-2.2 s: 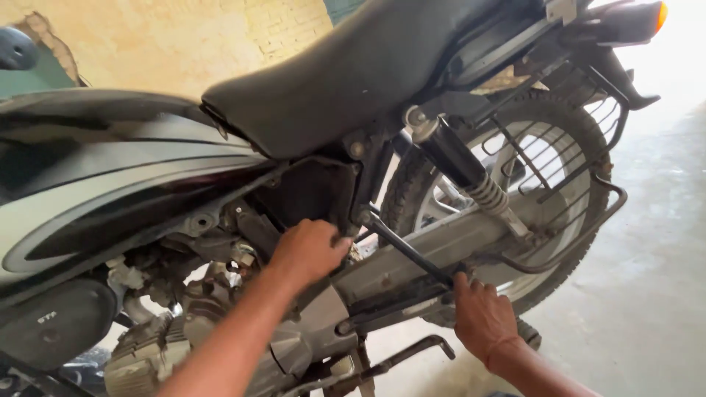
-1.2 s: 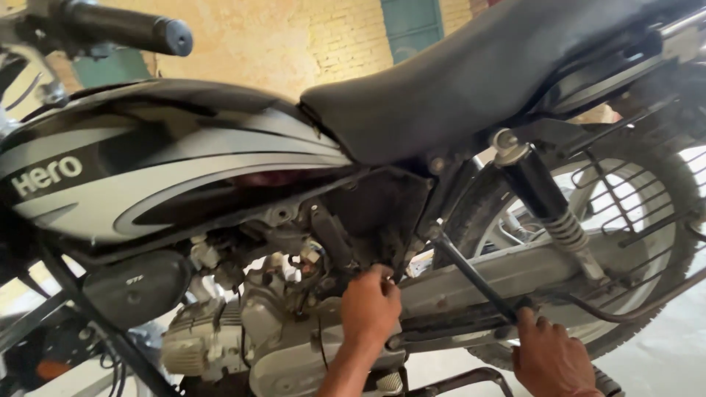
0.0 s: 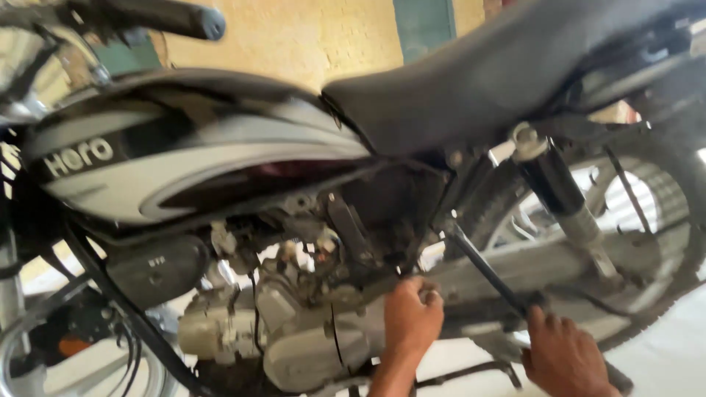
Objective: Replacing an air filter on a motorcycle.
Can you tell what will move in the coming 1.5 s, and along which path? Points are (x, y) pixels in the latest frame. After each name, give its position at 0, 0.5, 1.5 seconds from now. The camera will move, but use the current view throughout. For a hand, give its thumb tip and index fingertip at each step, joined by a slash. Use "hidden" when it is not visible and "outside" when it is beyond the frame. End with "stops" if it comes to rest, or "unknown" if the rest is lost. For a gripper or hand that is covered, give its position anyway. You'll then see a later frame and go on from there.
left hand: (435, 290)/(435, 284) (408, 328)/(409, 323) (411, 332)/(401, 300)

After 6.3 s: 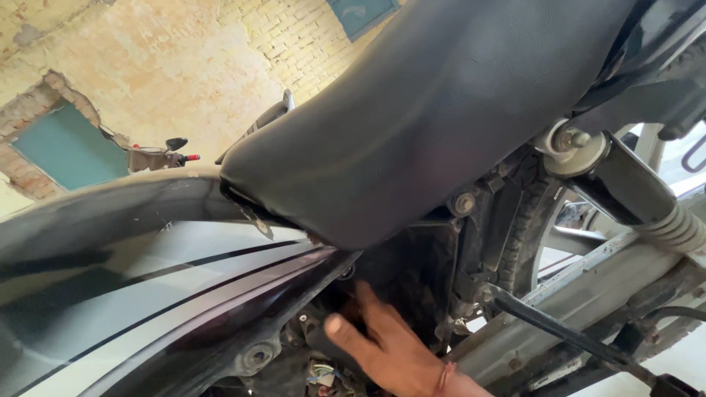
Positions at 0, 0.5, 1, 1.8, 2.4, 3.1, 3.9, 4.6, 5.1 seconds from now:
right hand: (330, 319)/(350, 284) (316, 306)/(335, 276) (307, 307)/(324, 279) (434, 274)/(394, 276) (476, 353)/(471, 331) (313, 321)/(323, 251) (303, 329)/(323, 268) (330, 371)/(338, 262) (342, 303)/(360, 265)

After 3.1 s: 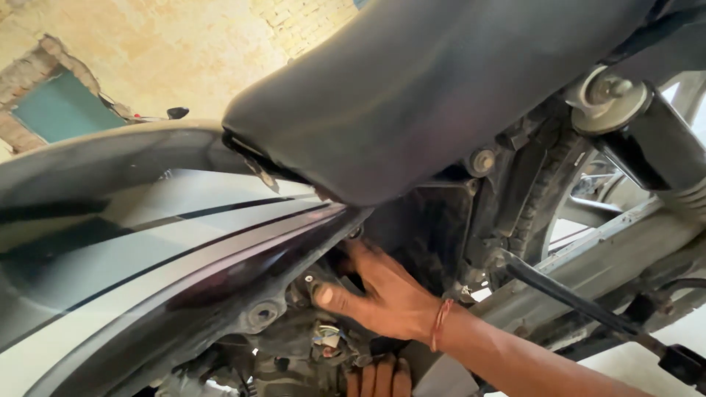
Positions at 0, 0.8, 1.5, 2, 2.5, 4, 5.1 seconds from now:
left hand: (402, 356)/(398, 364) (404, 362)/(399, 371) (401, 362)/(398, 362) (405, 363)/(402, 362) (402, 364)/(399, 366) outside/(404, 365) outside/(417, 368)
right hand: (316, 303)/(326, 232) (306, 312)/(325, 250) (333, 356)/(341, 244) (346, 287)/(362, 249) (351, 290)/(368, 314) (317, 280)/(334, 236) (366, 277)/(369, 255)

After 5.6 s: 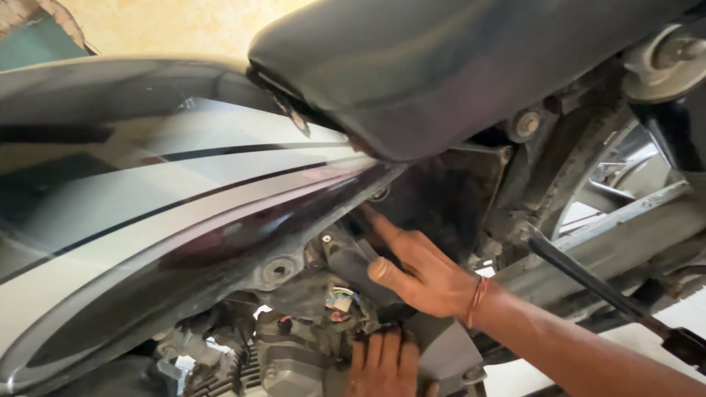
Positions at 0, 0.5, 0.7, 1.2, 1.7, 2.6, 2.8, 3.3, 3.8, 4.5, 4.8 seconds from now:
folding rubber passenger footpeg: (689, 351) (689, 351) (689, 351) (689, 351) (689, 351) outside outside (697, 306) outside stops
left hand: (432, 385)/(408, 332) (433, 371)/(405, 325) (433, 375)/(406, 324) (436, 370)/(411, 316) (449, 390)/(421, 342) outside outside outside outside outside outside
right hand: (372, 258)/(371, 202) (516, 210)/(429, 232) (595, 263)/(485, 292) outside/(561, 384) outside (697, 371)/outside outside/(693, 293) (703, 307)/(675, 218) outside outside unknown

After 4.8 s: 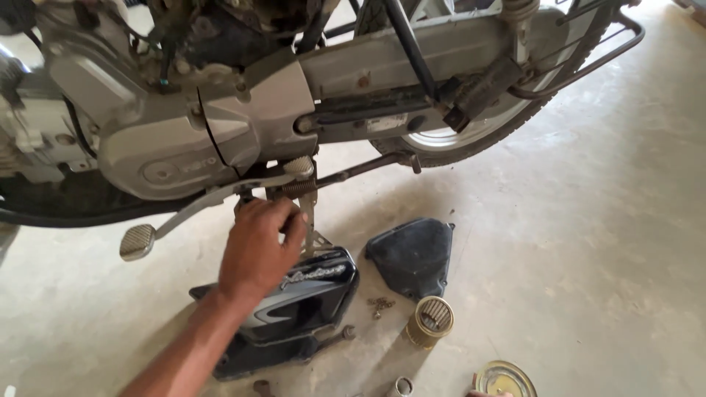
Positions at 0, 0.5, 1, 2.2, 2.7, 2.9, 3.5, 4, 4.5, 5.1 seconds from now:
yellow pleated air filter: hidden (413, 269) (379, 257) (410, 224) (437, 220) (475, 246) (491, 256) (421, 218) (409, 227) (413, 219)
left hand: (305, 218)/(296, 223) (347, 225)/(348, 242) (308, 236)/(350, 241) (345, 192)/(338, 201) (474, 285)/(373, 160) (519, 322)/(427, 168) (493, 277)/(488, 181) (431, 252)/(340, 162) (337, 197)/(334, 217) (381, 262)/(327, 159)

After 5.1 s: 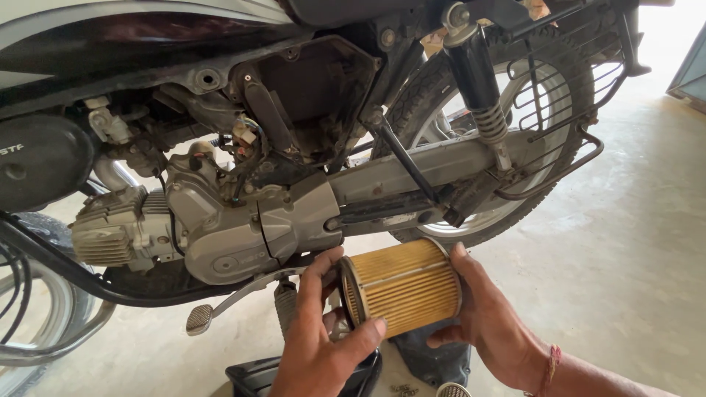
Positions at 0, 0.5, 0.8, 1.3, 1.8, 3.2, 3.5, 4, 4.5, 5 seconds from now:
yellow pleated air filter: (402, 289) (410, 288) (411, 287) (392, 301) (371, 302) (374, 354) (383, 316) (358, 322) (342, 318) (318, 337)
perforated metal filter core: (452, 391) (452, 391) (452, 391) (452, 391) (452, 391) outside (481, 358) (460, 335) (477, 243) (427, 304)
left hand: (376, 319)/(340, 247) (408, 333)/(352, 244) (400, 318)/(352, 244) (335, 274)/(358, 288) (316, 277)/(352, 292) (324, 306)/(358, 315) (328, 295)/(359, 315) (325, 302)/(347, 325) (286, 306)/(318, 314) (267, 312)/(307, 306)
right hand: (460, 243)/(421, 257) (472, 242)/(427, 260) (470, 248)/(429, 261) (437, 262)/(424, 261) (420, 275)/(410, 252) outside/(465, 375) (485, 338)/(496, 325) (453, 312)/(471, 303) (518, 237)/(494, 236) (469, 308)/(449, 242)

